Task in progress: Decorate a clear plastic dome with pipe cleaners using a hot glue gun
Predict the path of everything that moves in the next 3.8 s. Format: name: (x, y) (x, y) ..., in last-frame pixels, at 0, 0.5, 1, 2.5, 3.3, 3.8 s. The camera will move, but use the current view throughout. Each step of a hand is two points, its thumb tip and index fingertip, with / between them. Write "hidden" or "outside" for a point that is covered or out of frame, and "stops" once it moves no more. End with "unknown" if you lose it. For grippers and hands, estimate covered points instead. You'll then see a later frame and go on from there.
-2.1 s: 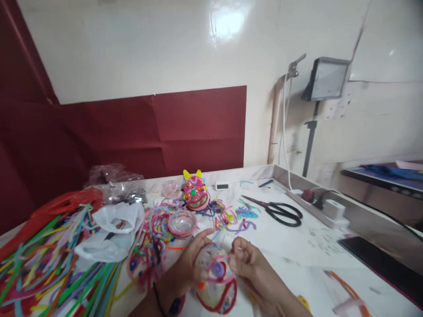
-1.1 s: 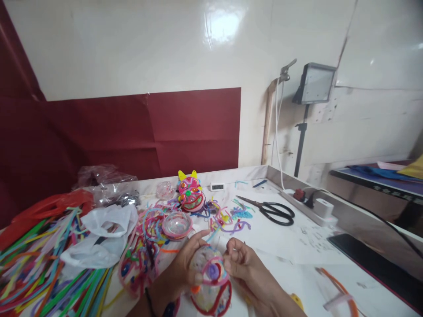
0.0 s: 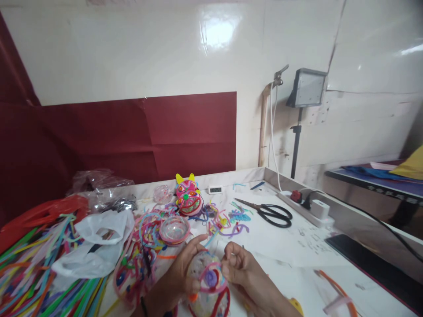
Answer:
clear plastic dome with purple eye and orange nose: (208, 284) (207, 284) (208, 284) (209, 286) (210, 284) (208, 270)
left hand: (196, 291)/(206, 237) (198, 290)/(206, 238) (196, 292)/(207, 238) (200, 285)/(208, 238) (199, 279)/(207, 238) (204, 268)/(201, 230)
right hand: (223, 272)/(229, 261) (223, 272)/(229, 261) (222, 272)/(229, 260) (224, 270)/(229, 260) (226, 262)/(226, 256) (220, 272)/(220, 243)

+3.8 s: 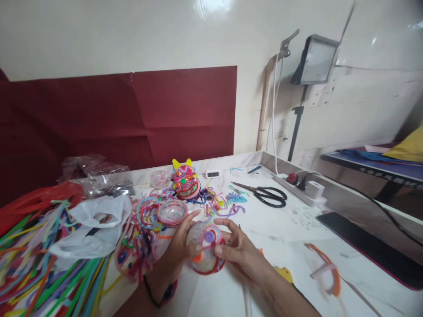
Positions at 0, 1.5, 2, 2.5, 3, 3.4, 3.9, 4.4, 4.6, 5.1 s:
clear plastic dome with purple eye and orange nose: (206, 247) (210, 246) (209, 248) (205, 246) (203, 243) (202, 242) (201, 242) stops
yellow hot glue gun: (281, 274) (281, 274) (281, 274) (281, 274) (281, 274) (246, 258) (261, 266) (234, 277) (217, 283) (215, 279)
left hand: (202, 246)/(198, 212) (207, 248)/(206, 219) (208, 245)/(207, 221) (205, 241)/(202, 217) (198, 231)/(195, 210) unknown
right hand: (217, 250)/(217, 223) (217, 244)/(219, 222) (214, 249)/(218, 224) (210, 247)/(213, 222) (260, 250)/(247, 240) (276, 280)/(248, 252) (262, 276)/(256, 269) unknown

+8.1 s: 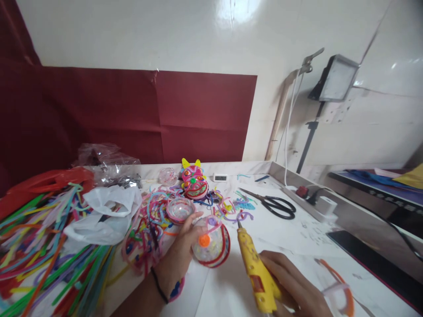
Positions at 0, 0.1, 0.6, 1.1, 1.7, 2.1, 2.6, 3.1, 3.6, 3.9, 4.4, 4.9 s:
clear plastic dome with purple eye and orange nose: (210, 241) (210, 241) (210, 238) (207, 232) (208, 232) (210, 232) (209, 232) (209, 229) (211, 230) (212, 230) (215, 226) (213, 226)
yellow hot glue gun: (258, 273) (259, 269) (253, 272) (285, 282) stops
left hand: (204, 226)/(203, 213) (204, 226)/(202, 211) (206, 227)/(203, 211) (208, 228)/(200, 208) (210, 231)/(200, 208) (210, 235)/(200, 210) (209, 236)/(200, 209) (210, 238)/(199, 206) (212, 239)/(199, 205) (212, 239)/(199, 206) (212, 235)/(201, 210) (211, 234)/(201, 211)
right hand: (263, 291)/(254, 264) (267, 284)/(256, 260) (258, 274)/(249, 254) (216, 231)/(222, 216) (217, 233)/(223, 217) (219, 234)/(226, 218) (217, 237)/(225, 218) (216, 240)/(218, 223) (216, 241)/(221, 226) (216, 240)/(222, 225) (220, 236)/(226, 222) (218, 234)/(223, 223)

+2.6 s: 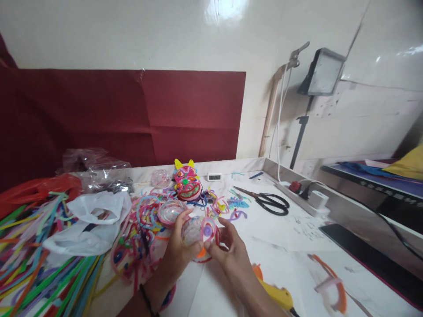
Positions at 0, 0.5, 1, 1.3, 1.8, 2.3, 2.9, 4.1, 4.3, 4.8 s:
clear plastic dome with purple eye and orange nose: (200, 235) (199, 232) (201, 234) (202, 233) (206, 229) (203, 229) (200, 226) stops
left hand: (199, 240)/(191, 211) (200, 242)/(189, 209) (202, 243)/(189, 208) (202, 242)/(189, 209) (202, 238)/(192, 212) (201, 237)/(192, 214) (194, 237)/(186, 206) stops
right hand: (207, 240)/(217, 219) (206, 244)/(209, 225) (205, 245)/(211, 229) (206, 245)/(212, 228) (209, 239)/(216, 224) (208, 238)/(214, 225) (207, 238)/(209, 215) (203, 241)/(206, 216) (203, 241)/(206, 217) (203, 241)/(204, 221)

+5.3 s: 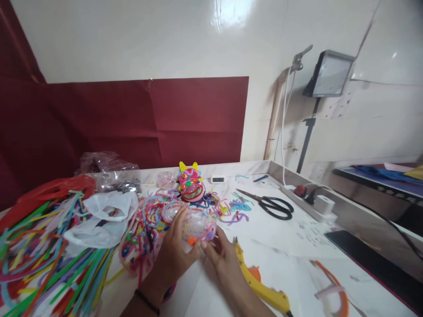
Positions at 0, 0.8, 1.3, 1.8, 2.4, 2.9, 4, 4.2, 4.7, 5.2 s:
clear plastic dome with purple eye and orange nose: (198, 226) (198, 227) (197, 227) (197, 227) (197, 228) (197, 227) (195, 228) (196, 227) (194, 224) (191, 222)
left hand: (193, 237)/(188, 210) (191, 239)/(188, 209) (190, 240)/(187, 209) (190, 240)/(185, 207) (190, 240)/(186, 209) (190, 240)/(186, 210) (189, 240)/(186, 210) (189, 240)/(188, 210) (190, 237)/(181, 208) (189, 235)/(173, 204)
right hand: (201, 240)/(204, 223) (201, 241)/(204, 220) (201, 241)/(204, 221) (201, 241)/(204, 220) (200, 241)/(203, 221) (200, 241)/(203, 222) (198, 241)/(201, 222) (198, 241)/(202, 221) (198, 240)/(201, 221) (220, 247)/(219, 220)

